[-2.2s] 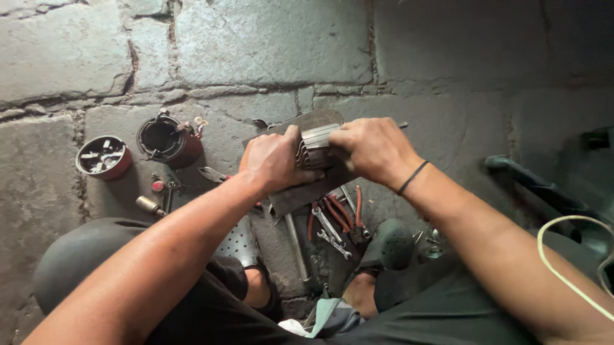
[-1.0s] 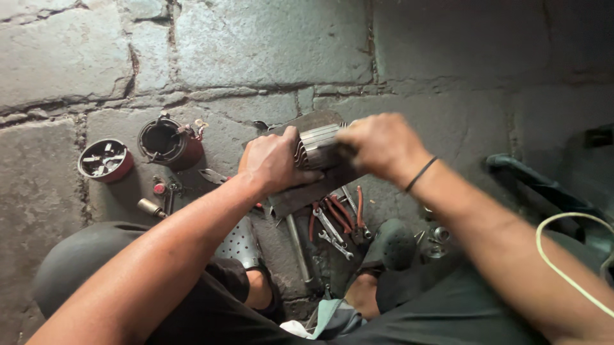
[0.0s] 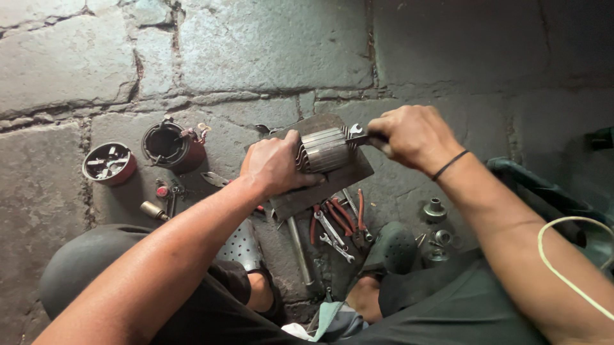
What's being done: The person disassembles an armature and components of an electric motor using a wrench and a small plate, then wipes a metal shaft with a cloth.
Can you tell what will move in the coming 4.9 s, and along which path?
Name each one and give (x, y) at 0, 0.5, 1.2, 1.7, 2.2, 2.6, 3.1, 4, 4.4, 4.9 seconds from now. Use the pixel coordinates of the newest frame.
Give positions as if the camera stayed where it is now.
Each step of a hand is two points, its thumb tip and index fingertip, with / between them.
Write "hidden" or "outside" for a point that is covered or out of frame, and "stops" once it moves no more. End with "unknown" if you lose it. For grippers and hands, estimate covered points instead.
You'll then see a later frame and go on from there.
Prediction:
small flat metal blade: (356, 140) (356, 142) (351, 142) (352, 143) (346, 145) (357, 139) (348, 142) (315, 168) (321, 164) (314, 167)
right hand: (377, 141)/(368, 132) (373, 142)/(370, 132) (372, 145)/(356, 132) (371, 144)/(360, 133) (375, 151)/(355, 137) (369, 140)/(375, 133) (359, 142)/(365, 133) (319, 170)/(330, 151) (330, 165)/(339, 147) (321, 168)/(334, 153)

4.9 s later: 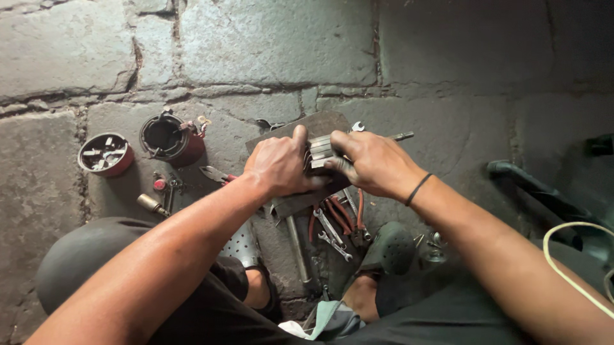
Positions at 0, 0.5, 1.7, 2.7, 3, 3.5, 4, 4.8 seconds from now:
small flat metal blade: (320, 163) (326, 150) (322, 158) (322, 164) (323, 160) (322, 157) (324, 152) (325, 159)
right hand: (328, 164)/(341, 150) (335, 150)/(341, 141) (328, 158)/(338, 144) (331, 163)/(341, 152) (332, 158)/(342, 146) (329, 157)/(339, 145) (332, 152)/(341, 141) (335, 160)/(345, 141)

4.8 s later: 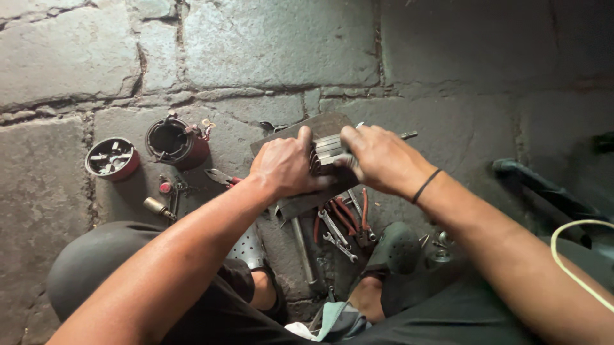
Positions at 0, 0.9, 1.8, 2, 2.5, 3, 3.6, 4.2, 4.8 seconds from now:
small flat metal blade: (329, 160) (324, 164) (322, 159) (320, 179) (314, 216) (323, 198) (317, 214) (310, 231) (310, 231)
right hand: (339, 161)/(349, 141) (341, 162)/(341, 147) (332, 160)/(344, 148) (362, 130)/(376, 125) (340, 218)/(327, 203) (354, 194)/(350, 186) (370, 185)/(368, 183) (355, 155)/(358, 131) (349, 161)/(349, 153)

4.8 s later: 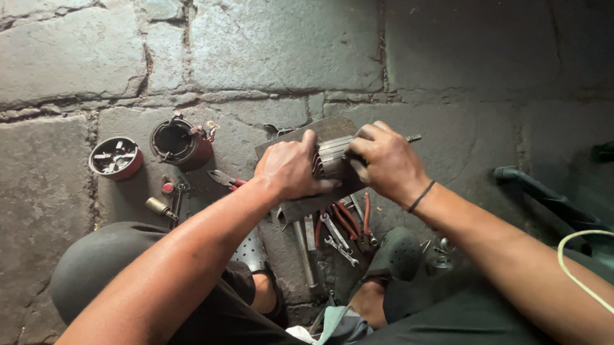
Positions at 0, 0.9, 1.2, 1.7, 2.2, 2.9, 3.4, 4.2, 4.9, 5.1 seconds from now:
right hand: (351, 161)/(352, 153) (355, 160)/(353, 151) (333, 168)/(329, 160) (351, 161)/(345, 151) (362, 154)/(360, 145) (341, 164)/(340, 156) (367, 157)/(364, 146) (374, 210)/(369, 194) (350, 221)/(351, 208) (354, 221)/(355, 204)

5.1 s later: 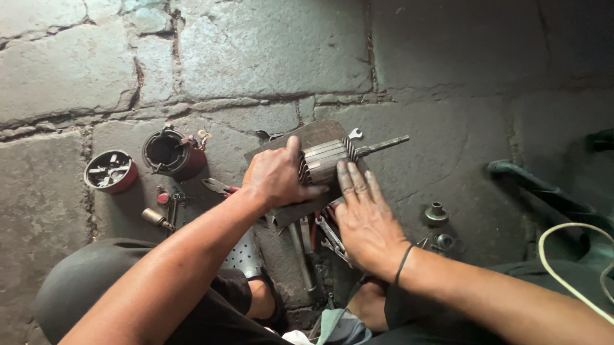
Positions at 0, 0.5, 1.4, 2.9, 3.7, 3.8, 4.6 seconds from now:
left hand: (323, 192)/(291, 155) (324, 195)/(293, 156) (323, 193)/(296, 154) (324, 195)/(296, 155) (326, 198)/(301, 160) (326, 198)/(303, 165) (321, 187)/(301, 149)
right hand: (346, 225)/(346, 208) (363, 167)/(365, 153) (326, 172)/(321, 160) (341, 167)/(339, 158) (364, 159)/(369, 150) (367, 158)/(368, 150) (352, 156)/(352, 143)

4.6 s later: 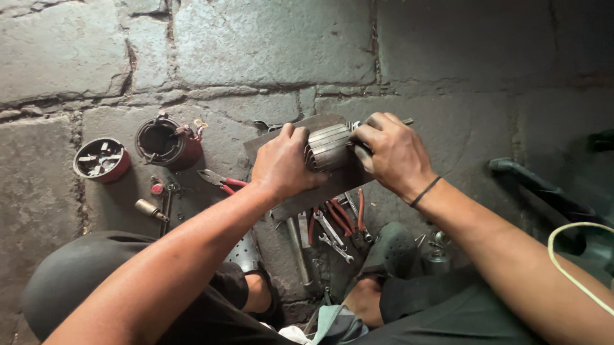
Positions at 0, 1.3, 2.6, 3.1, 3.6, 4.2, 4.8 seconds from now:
left hand: (323, 180)/(303, 139) (323, 180)/(302, 140) (322, 168)/(305, 137) (318, 166)/(307, 138) (317, 175)/(299, 137) stops
right hand: (357, 148)/(357, 135) (366, 146)/(360, 145) (345, 151)/(336, 148) (337, 151)/(326, 148) (369, 134)/(359, 125) (355, 185)/(358, 130) (345, 184)/(324, 153)

